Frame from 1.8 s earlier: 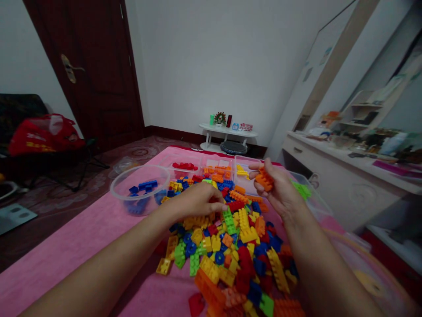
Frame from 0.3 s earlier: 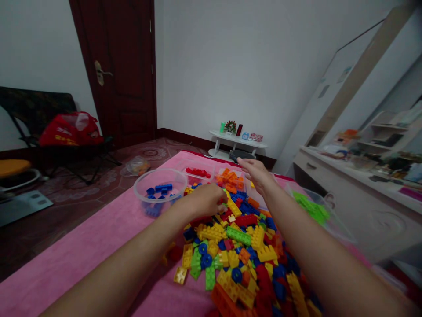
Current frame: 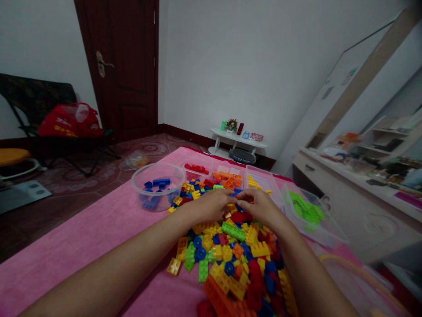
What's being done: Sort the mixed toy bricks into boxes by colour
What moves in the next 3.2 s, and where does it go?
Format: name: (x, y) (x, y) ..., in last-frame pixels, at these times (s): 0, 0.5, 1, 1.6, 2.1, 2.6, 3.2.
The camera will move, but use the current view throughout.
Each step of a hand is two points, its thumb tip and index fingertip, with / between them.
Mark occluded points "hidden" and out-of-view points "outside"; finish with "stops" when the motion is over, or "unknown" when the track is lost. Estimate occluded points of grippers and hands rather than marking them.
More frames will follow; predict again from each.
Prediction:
yellow toy brick: hidden (252, 233) (247, 201) (254, 195) (269, 192) hidden hidden
yellow toy brick: hidden hidden (231, 185) (242, 190) hidden hidden hidden
left hand: (226, 209)/(240, 206) (231, 214)/(235, 211) (230, 191)/(231, 185) (238, 191)/(230, 175) unknown
right hand: (239, 203)/(236, 202) (261, 246)/(252, 225) (249, 204)/(252, 207) (242, 200)/(245, 205) (267, 185)/(276, 178) (272, 208)/(268, 201) (291, 265)/(288, 265)

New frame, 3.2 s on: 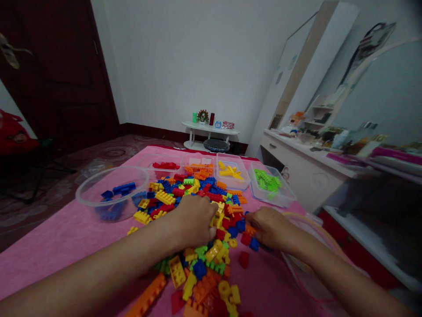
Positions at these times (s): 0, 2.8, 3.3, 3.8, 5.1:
handful of orange bricks: hidden hidden (230, 189) (220, 186) (195, 216)
right hand: (254, 230)/(252, 230) (243, 202)/(243, 197) (229, 190)/(226, 187) (219, 189)/(218, 181) (190, 187)/(190, 165)

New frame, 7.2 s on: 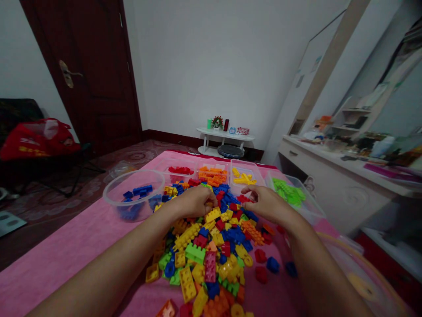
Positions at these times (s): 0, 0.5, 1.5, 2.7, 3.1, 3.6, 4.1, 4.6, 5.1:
small yellow toy bricks: hidden hidden hidden (215, 209) (214, 210) (218, 202) (223, 193) (244, 178) hidden
left hand: (208, 207)/(217, 208) (208, 203)/(211, 205) (208, 213)/(214, 209) (205, 208)/(213, 202) (204, 208)/(219, 193) (209, 199)/(216, 191) (223, 188)/(226, 183) (216, 222)/(221, 204) (208, 215)/(214, 209)
right hand: (246, 204)/(243, 195) (249, 229)/(250, 219) (236, 203)/(232, 192) (217, 220)/(212, 203) (219, 219)/(212, 204) (223, 207)/(216, 198) (225, 187)/(221, 187) (243, 171)/(247, 167) (225, 214)/(216, 212)

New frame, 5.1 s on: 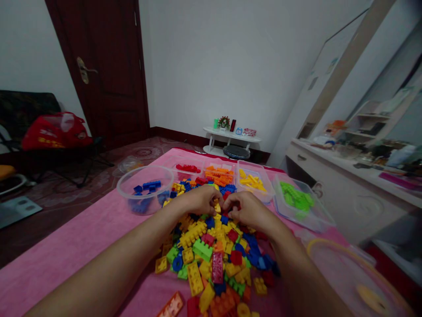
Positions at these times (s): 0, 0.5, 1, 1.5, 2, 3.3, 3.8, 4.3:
yellow toy brick: (217, 208) (216, 205) (219, 196) (227, 185) hidden hidden hidden hidden
yellow toy brick: hidden (222, 211) (224, 212) (230, 191) hidden hidden hidden hidden
green toy brick: hidden hidden hidden (223, 215) (223, 215) (230, 183) (232, 184) (234, 185)
green toy brick: hidden hidden hidden hidden hidden hidden (219, 185) (245, 195)
left hand: (214, 214)/(221, 209) (214, 208)/(218, 206) (215, 200)/(216, 197) (225, 189)/(225, 186) (211, 215)/(216, 204) (213, 200)/(214, 199) (224, 173)/(228, 178) (210, 193)/(216, 188)
right hand: (232, 215)/(223, 212) (225, 217)/(216, 214) (227, 218)/(217, 213) (230, 187)/(230, 183) (250, 163)/(251, 163) (225, 186)/(228, 181) (226, 180)/(223, 182) (248, 176)/(238, 176)

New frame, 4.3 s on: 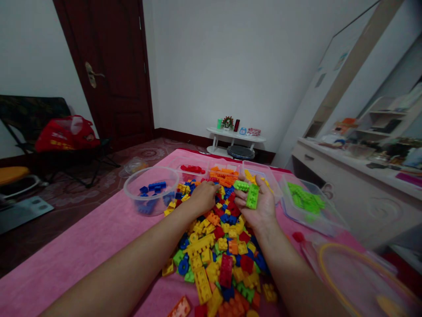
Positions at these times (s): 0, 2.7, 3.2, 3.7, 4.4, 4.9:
handful of small green bricks: hidden hidden hidden hidden (245, 186) (238, 203)
right hand: (255, 177)/(245, 177) (262, 206)/(259, 205) (264, 206)/(261, 205) (267, 227)/(267, 216) (241, 192)/(249, 197) (236, 182)/(228, 190)

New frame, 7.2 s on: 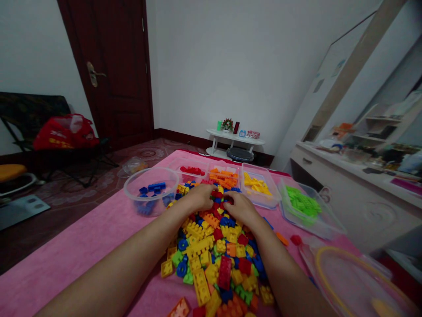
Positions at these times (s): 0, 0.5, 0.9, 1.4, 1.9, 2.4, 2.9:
small green toy brick: hidden hidden hidden (214, 184) (232, 185) (240, 190) hidden
left hand: (211, 201)/(217, 189) (212, 203)/(219, 194) (210, 204)/(218, 193) (215, 192)/(221, 181) (230, 184)/(233, 178) (227, 198)/(230, 183) (214, 212)/(223, 207)

